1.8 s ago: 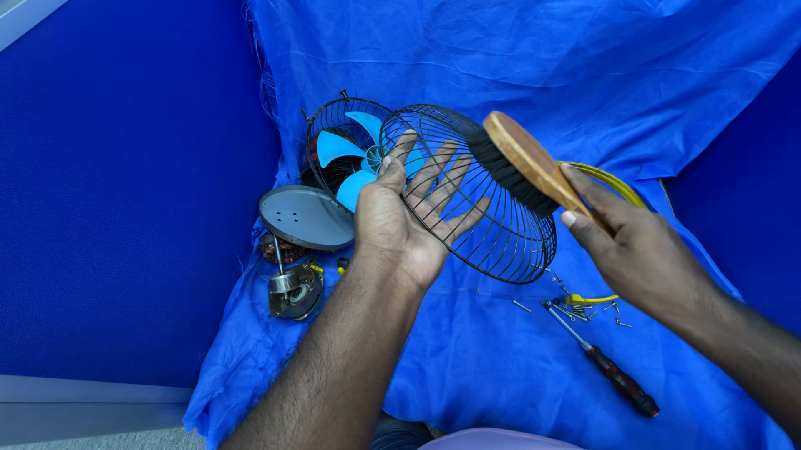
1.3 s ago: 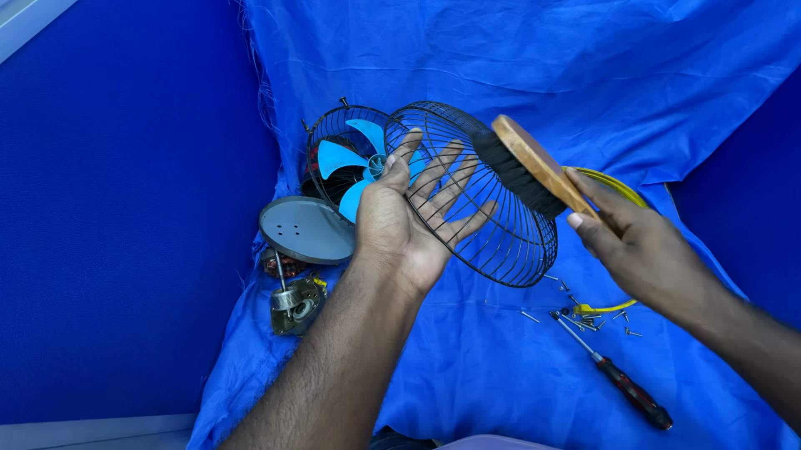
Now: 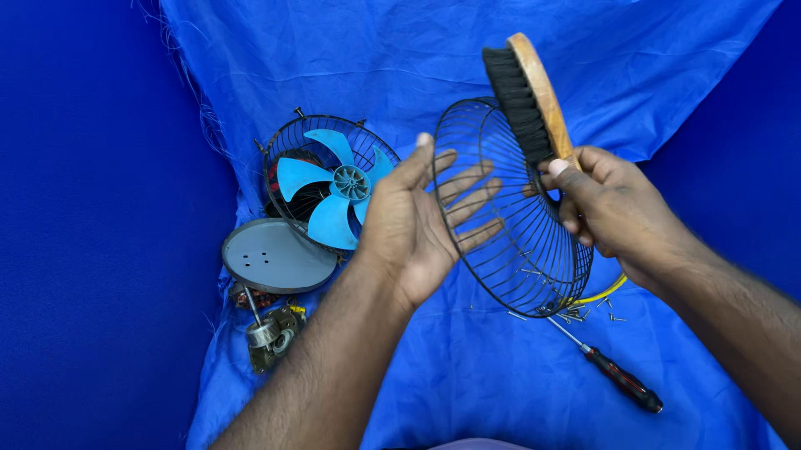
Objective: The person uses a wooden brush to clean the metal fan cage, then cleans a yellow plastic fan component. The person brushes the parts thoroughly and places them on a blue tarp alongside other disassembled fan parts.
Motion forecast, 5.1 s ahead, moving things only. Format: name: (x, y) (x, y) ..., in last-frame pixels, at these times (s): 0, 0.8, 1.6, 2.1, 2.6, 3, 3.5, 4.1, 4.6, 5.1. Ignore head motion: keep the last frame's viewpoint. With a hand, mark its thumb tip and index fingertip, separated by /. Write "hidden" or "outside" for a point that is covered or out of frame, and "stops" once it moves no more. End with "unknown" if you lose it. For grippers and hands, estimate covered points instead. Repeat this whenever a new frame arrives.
wooden brush with black bristles: (536, 110) (462, 225) (500, 182) (467, 211) (441, 236) (503, 173) (506, 172) (518, 166) (515, 132) (501, 165)
black wire fan front cage: (516, 207) (460, 195) (452, 207) (451, 195) (450, 190) (452, 199) (449, 200) (454, 210) (486, 215) (456, 217)
left hand: (429, 143)/(462, 152) (377, 173)/(396, 148) (369, 174)/(386, 146) (366, 172)/(387, 142) (365, 166)/(386, 137) (371, 165)/(390, 141) (368, 170)/(389, 142) (372, 179)/(395, 153) (418, 188)/(443, 175) (374, 184)/(396, 160)
right hand: (553, 165)/(542, 186) (512, 279)/(497, 207) (533, 235)/(527, 176) (520, 267)/(505, 197) (508, 293)/(489, 217) (531, 243)/(532, 182) (532, 226)/(533, 170) (542, 207)/(547, 166) (516, 182)/(518, 189) (525, 214)/(526, 176)

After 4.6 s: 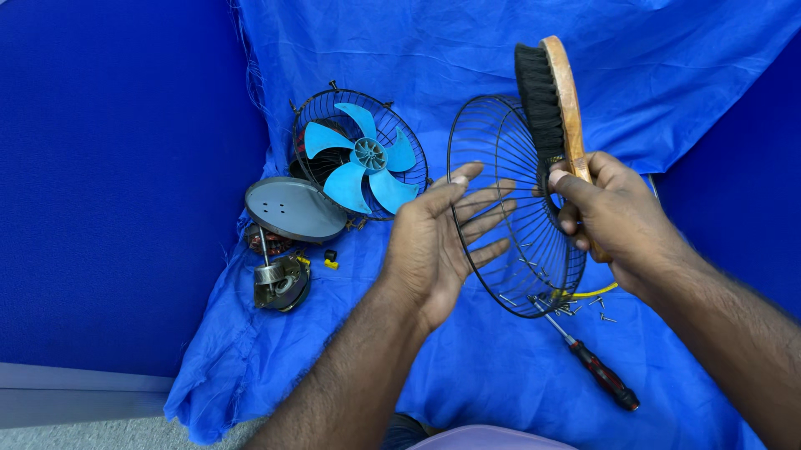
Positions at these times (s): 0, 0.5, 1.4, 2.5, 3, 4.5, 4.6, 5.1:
wooden brush with black bristles: (559, 125) (538, 158) (486, 201) (542, 175) (546, 163) (568, 196) (551, 180) (462, 147)
black wire fan front cage: (518, 206) (487, 205) (495, 186) (488, 184) (492, 178) (451, 167) (431, 149) (341, 100)
left hand: (456, 169)/(480, 160) (409, 162)/(432, 141) (418, 156)/(445, 140) (407, 148)/(433, 127) (408, 141)/(435, 122) (418, 218)/(359, 177) (375, 200)/(332, 192) (333, 169)/(311, 159)
right hand: (553, 176)/(553, 185) (557, 210)/(562, 172) (540, 261)/(543, 194) (582, 241)/(590, 180) (582, 236)/(589, 182) (533, 215)/(528, 220) (519, 203)/(515, 207) (435, 192)/(435, 180)

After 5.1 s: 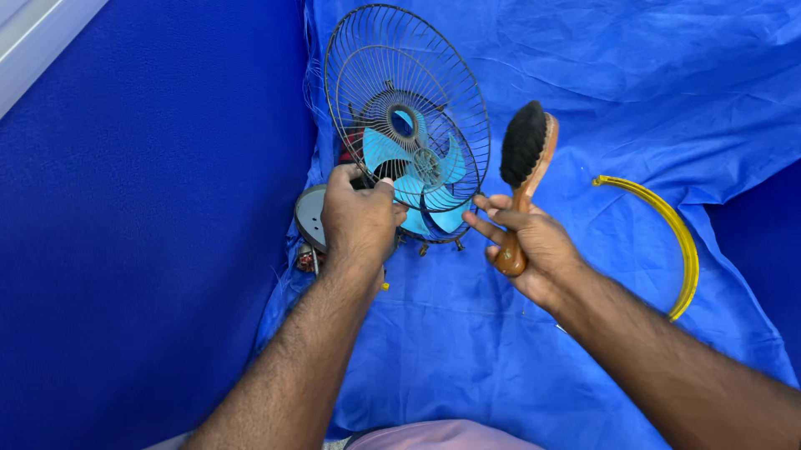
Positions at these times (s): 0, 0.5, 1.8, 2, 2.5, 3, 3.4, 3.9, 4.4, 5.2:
wooden brush with black bristles: (528, 169) (479, 139) (534, 177) (542, 184) (569, 189) (700, 74) (510, 146) (488, 155) (529, 163) (734, 296)
black wire fan front cage: (405, 110) (403, 104) (471, 152) (483, 161) (510, 176) (514, 67) (415, 144) (416, 154) (438, 160) (438, 160)
curved yellow plastic strip: (678, 228) (678, 228) (678, 228) (678, 228) (678, 228) (678, 228) (678, 228) (678, 228) (678, 228) (702, 243)
left hand: (391, 183)/(368, 169) (388, 171)/(372, 177) (423, 193)/(432, 209) (436, 189)/(444, 224) (495, 204)/(465, 171) (499, 155)/(505, 137) (403, 170)/(403, 157) (393, 204)/(343, 184) (434, 190)/(437, 190) (550, 295)/(531, 282)
right hand: (494, 214)/(493, 201) (453, 192)/(451, 173) (511, 223)/(509, 206) (518, 228)/(517, 213) (537, 220)/(537, 212) (584, 162)/(625, 109) (482, 206)/(483, 176) (469, 216)/(473, 184) (507, 229)/(509, 210) (686, 332)/(703, 333)

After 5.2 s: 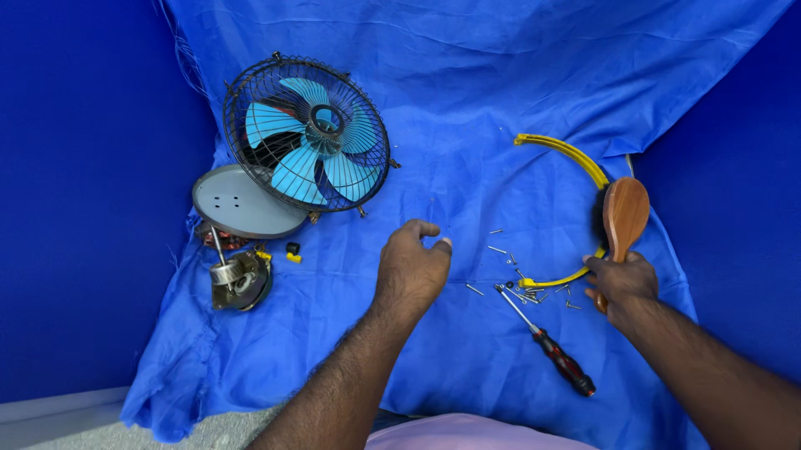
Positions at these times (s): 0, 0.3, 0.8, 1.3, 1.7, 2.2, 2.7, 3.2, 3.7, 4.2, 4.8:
wooden brush with black bristles: (622, 222) (639, 215) (591, 159) (494, 139) (621, 156) (437, 213) (444, 213) (460, 222) (508, 204) (529, 182) (528, 178)
curved yellow plastic strip: (598, 179) (610, 186) (551, 124) (409, 164) (337, 132) (345, 152) (355, 146) (387, 150) (369, 145) (356, 138) (355, 139)
left hand: (447, 243)/(434, 233) (488, 257)/(479, 258) (483, 193)/(488, 226) (412, 141)/(424, 134) (369, 128)/(391, 163) (373, 160)/(389, 176) (380, 152)/(392, 170) (405, 162)/(407, 179) (397, 157)/(404, 180) (390, 147)/(407, 179) (390, 147)/(406, 176)
right hand: (586, 262)/(601, 260) (600, 257)/(610, 254) (540, 215)/(552, 210) (494, 219)/(508, 214) (591, 199)/(595, 223) (460, 265)/(467, 252) (466, 261)/(476, 246) (476, 268)/(478, 266) (516, 249)/(527, 245) (532, 229)/(547, 221) (537, 229)/(556, 215)

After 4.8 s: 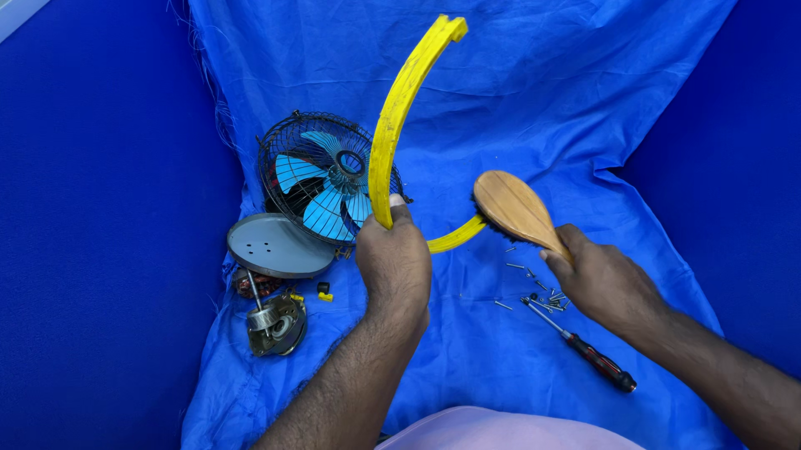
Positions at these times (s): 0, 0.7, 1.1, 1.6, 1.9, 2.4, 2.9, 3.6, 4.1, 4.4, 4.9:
wooden brush with black bristles: (519, 214) (498, 233) (503, 230) (483, 237) (484, 237) (517, 186) (555, 184) (549, 190) (475, 237) (521, 195) (534, 180)
curved yellow plastic strip: (379, 204) (375, 206) (364, 206) (361, 204) (372, 205) (361, 206) (427, 227) (428, 241) (489, 201) (440, 227) (436, 229)
left hand: (394, 200)/(410, 224) (390, 199)/(403, 221) (381, 203)/(400, 226) (378, 197)/(397, 221) (384, 193)/(401, 216) (385, 194)/(402, 218) (454, 212)/(452, 230) (393, 224)/(378, 228) (408, 217)/(387, 218) (409, 215)/(389, 215) (403, 218)/(381, 216)
right hand: (535, 260)/(550, 244) (513, 275)/(524, 270) (520, 274)/(534, 269) (509, 274)/(525, 283) (503, 277)/(518, 286) (532, 233)/(547, 246) (520, 232)/(527, 229) (570, 237)/(587, 214) (511, 278)/(512, 255) (544, 245)/(559, 218) (551, 234)/(566, 202)

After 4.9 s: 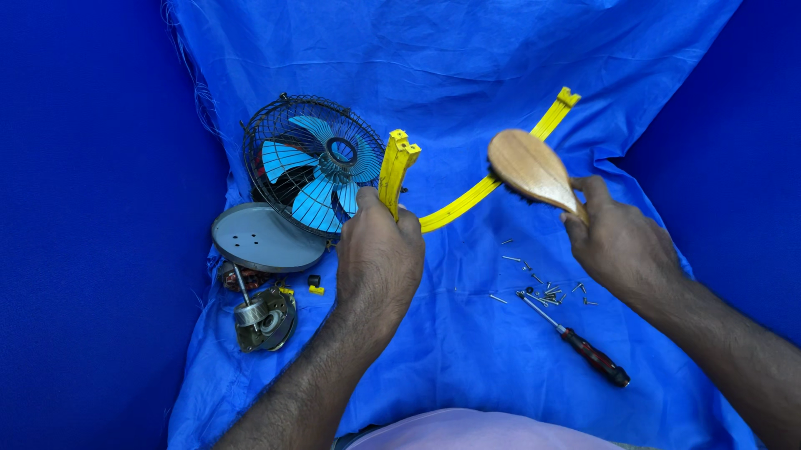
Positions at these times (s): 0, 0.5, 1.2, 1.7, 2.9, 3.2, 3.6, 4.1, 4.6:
wooden brush with black bristles: (536, 171) (482, 216) (508, 193) (465, 234) (464, 209) (451, 245) (473, 206) (444, 243) (457, 257)
curved yellow plastic strip: (436, 220) (426, 221) (433, 220) (461, 187) (456, 171) (442, 209) (393, 224) (378, 204) (399, 196)
left hand: (402, 208)/(379, 206) (401, 204)/(378, 203) (402, 207)/(380, 205) (397, 207)/(373, 206) (414, 190)/(372, 173) (422, 196)/(407, 181) (366, 199)/(370, 220) (395, 216)/(382, 225) (403, 212)/(382, 214)
right hand: (552, 226)/(568, 194) (522, 256)/(524, 235) (532, 241)/(542, 213) (503, 265)/(505, 257) (506, 233)/(507, 224) (498, 262)/(485, 253) (520, 246)/(519, 217) (477, 293)/(468, 238) (490, 293)/(484, 251)

